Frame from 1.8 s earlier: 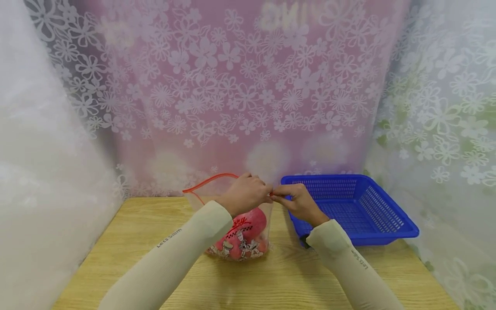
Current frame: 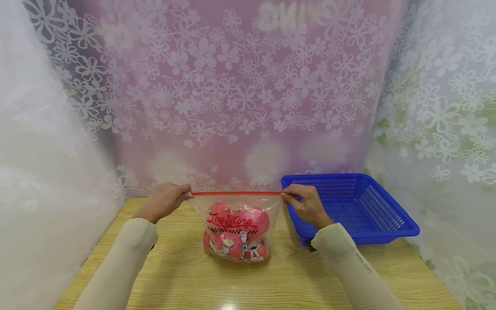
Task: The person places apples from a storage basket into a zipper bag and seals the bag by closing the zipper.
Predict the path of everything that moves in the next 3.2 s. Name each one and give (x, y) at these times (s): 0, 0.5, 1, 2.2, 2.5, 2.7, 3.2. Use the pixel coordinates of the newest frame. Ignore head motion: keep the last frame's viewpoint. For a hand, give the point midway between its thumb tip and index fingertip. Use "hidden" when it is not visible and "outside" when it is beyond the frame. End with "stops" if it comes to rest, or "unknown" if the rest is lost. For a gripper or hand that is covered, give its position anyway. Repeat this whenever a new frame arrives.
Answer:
clear Toy Story zipper bag of apples: (236, 227) (236, 227) (237, 237) (240, 246) stops
left hand: (198, 199) (195, 198) (194, 206) (206, 201) (208, 202) stops

